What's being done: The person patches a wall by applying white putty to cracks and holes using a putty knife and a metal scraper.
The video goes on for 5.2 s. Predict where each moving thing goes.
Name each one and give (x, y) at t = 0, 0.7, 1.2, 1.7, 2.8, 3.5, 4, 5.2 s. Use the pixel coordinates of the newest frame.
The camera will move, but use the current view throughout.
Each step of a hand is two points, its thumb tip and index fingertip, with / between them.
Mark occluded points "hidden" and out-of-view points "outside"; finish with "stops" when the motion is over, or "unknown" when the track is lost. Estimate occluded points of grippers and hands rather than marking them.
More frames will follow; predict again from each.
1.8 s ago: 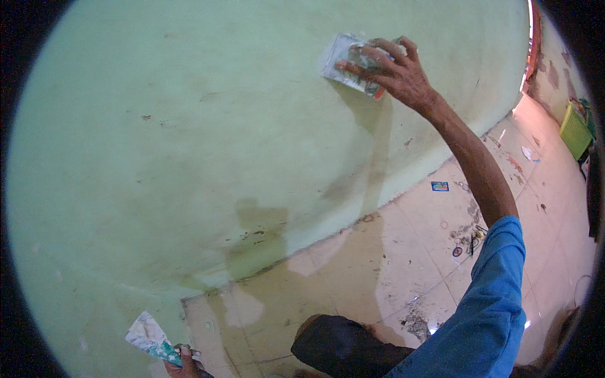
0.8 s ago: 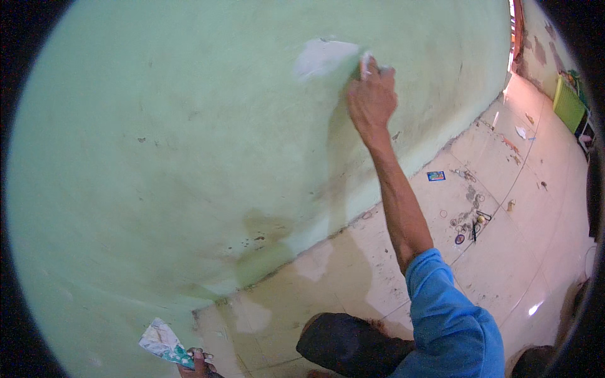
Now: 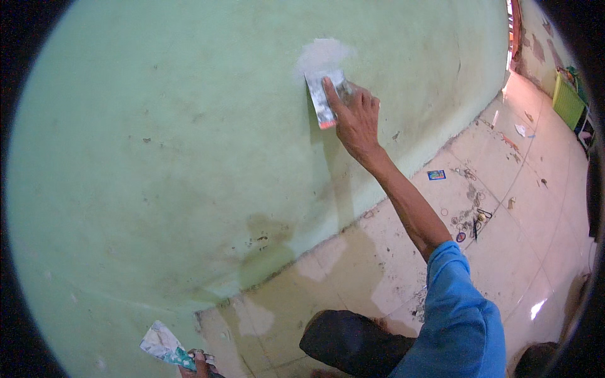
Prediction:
metal scraper with orange edge: (327, 96) (354, 61) (381, 191) (382, 154) (382, 181) (396, 148) (418, 120) (421, 149)
putty knife with green handle: (170, 350) (170, 350) (171, 349) (179, 346) (180, 344) (181, 342) (169, 320) (183, 333)
left hand: (198, 352)/(197, 354) (198, 353)/(198, 355) (199, 355)/(199, 358) (207, 352)/(208, 356) (207, 352)/(207, 354) (207, 349)/(208, 353) (196, 325)/(193, 329) (203, 343)/(200, 343)
right hand: (341, 107)/(328, 81) (355, 80)/(349, 48) (385, 192)/(382, 192) (376, 171)/(386, 149) (387, 187)/(388, 169) (398, 168)/(399, 150) (413, 135)/(423, 117) (424, 158)/(421, 149)

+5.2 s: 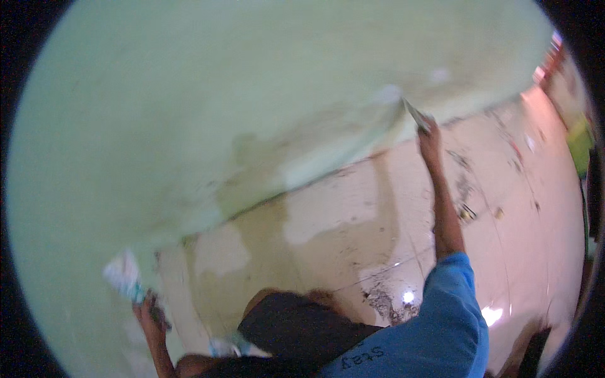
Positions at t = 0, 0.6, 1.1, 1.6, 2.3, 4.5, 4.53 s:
metal scraper with orange edge: (417, 115) (229, 212) (271, 195) (506, 103) (489, 57) (475, 90) (470, 94)
putty knife with green handle: (129, 283) (198, 225) (216, 195) (185, 182) (158, 174) (178, 166) (201, 163)
left hand: (146, 296)/(145, 294) (204, 250)/(207, 250) (219, 220)/(223, 222) (195, 204)/(195, 204) (177, 216)/(177, 213) (204, 202)/(204, 197) (223, 193)/(219, 188)
right hand: (417, 127)/(417, 116) (246, 219)/(218, 207) (295, 207)/(263, 193) (503, 109)/(502, 103) (479, 66)/(487, 54) (481, 95)/(477, 89) (478, 97)/(473, 91)

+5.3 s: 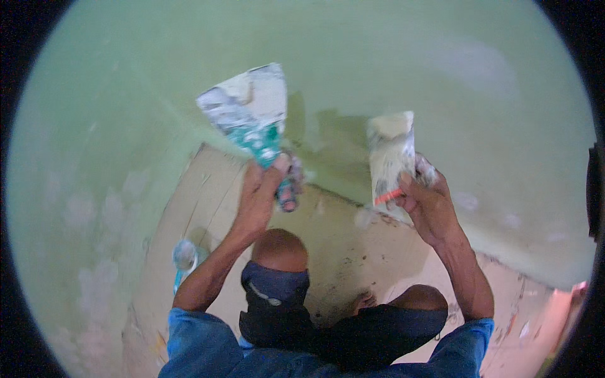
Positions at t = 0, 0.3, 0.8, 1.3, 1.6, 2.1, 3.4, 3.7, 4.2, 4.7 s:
metal scraper with orange edge: (392, 157) (300, 143) (307, 166) (313, 163) (291, 159) (265, 172) (374, 206) (389, 227) (352, 218) (289, 226)
putty knife with green handle: (256, 128) (257, 144) (270, 182) (295, 179) (282, 182) (260, 193) (346, 234) (356, 245) (312, 222) (263, 223)
plain grey metal scraper: hidden hidden (163, 367) (163, 367) (163, 367) (167, 365) (301, 246) (314, 241) (314, 241) (325, 240)
left hand: (280, 158)/(288, 161) (278, 165)/(286, 154) (288, 217)/(288, 205) (188, 341)/(181, 342) (176, 363)/(170, 369) (186, 369)/(180, 373) (296, 257)/(295, 248) (290, 249)/(290, 244) (311, 257)/(308, 241) (286, 238)/(286, 242)
right hand: (403, 176)/(397, 159) (305, 170)/(304, 165) (309, 186)/(308, 188) (318, 178)/(320, 174) (298, 174)/(304, 174) (272, 184)/(276, 185) (376, 217)/(377, 211) (385, 238)/(388, 237) (350, 230)/(348, 228) (328, 237)/(333, 231)

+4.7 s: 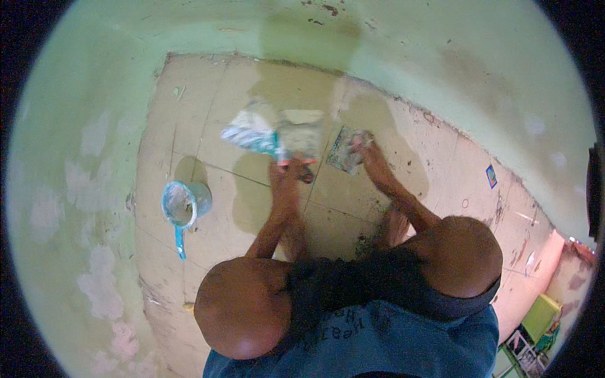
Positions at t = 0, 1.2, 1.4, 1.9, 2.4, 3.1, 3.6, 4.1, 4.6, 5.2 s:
metal scraper with orange edge: (300, 136) (241, 128) (240, 124) (264, 113) (302, 70) (280, 51) hidden hidden hidden hidden
putty knife with green handle: (263, 138) (196, 135) (193, 136) (188, 137) (235, 39) hidden hidden hidden hidden hidden
plain grey metal scraper: (348, 149) (397, 175) (437, 191) (469, 211) (582, 220) (585, 219) (585, 214) (577, 236) (589, 222) hidden
left hand: (299, 155)/(299, 159) (238, 142)/(236, 153) (239, 138)/(236, 149) (262, 138)/(260, 139) (287, 103)/(286, 104) (260, 99)/(263, 97) (221, 94)/(227, 97) (231, 97)/(235, 101) unknown
right hand: (351, 145)/(354, 135) (403, 173)/(404, 157) (437, 199)/(441, 186) (462, 218)/(469, 208) (566, 212)/(580, 222) (573, 206)/(585, 216) (577, 217)/(585, 225) (577, 227)/(579, 228) unknown

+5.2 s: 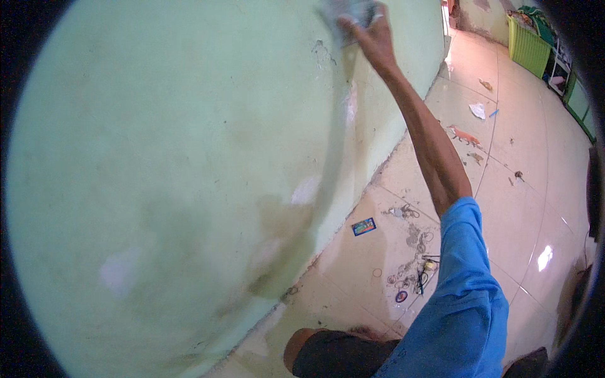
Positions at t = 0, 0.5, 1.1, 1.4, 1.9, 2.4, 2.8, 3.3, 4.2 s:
metal scraper with orange edge: hidden hidden hidden hidden hidden (126, 375) outside (104, 337) (247, 225)
putty knife with green handle: hidden hidden hidden hidden hidden hidden hidden (76, 358) (206, 250)
plain grey metal scraper: (347, 19) (331, 43) (295, 74) (315, 56) (284, 70) (262, 17) (288, 3) (340, 45) hidden
right hand: (328, 30)/(351, 11) (336, 39)/(358, 25) (316, 83)/(304, 57) (320, 76)/(309, 47) (316, 63)/(314, 38) (300, 13)/outside (285, 18)/outside (326, 58)/(330, 46) (270, 245)/(276, 244)

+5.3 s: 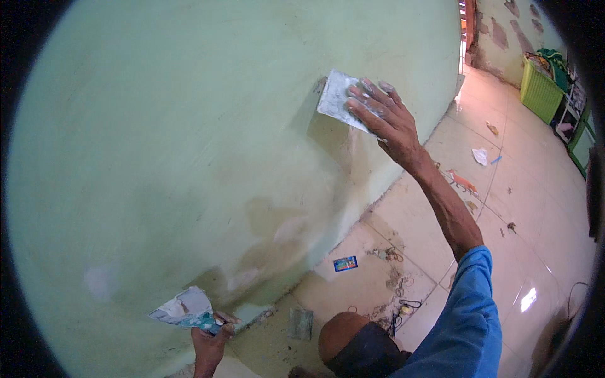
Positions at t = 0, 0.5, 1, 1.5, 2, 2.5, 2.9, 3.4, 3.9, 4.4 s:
metal scraper with orange edge: (348, 102) (345, 104) (346, 95) (357, 106) (332, 107) (324, 128) (327, 104) (344, 130) (329, 152) (349, 135)
left hand: (231, 325)/(220, 322) (229, 324)/(219, 321) (230, 330)/(220, 328) (226, 330)/(218, 328) (222, 330)/(213, 328) stops
right hand: (364, 121)/(350, 101) (365, 129)/(345, 110) (359, 114)/(345, 86) (361, 123)/(349, 98) (349, 128)/(332, 105) (347, 138)/(324, 115) (342, 125)/(328, 100) (357, 143)/(341, 125) (342, 160)/(330, 134) (358, 134)/(341, 114)

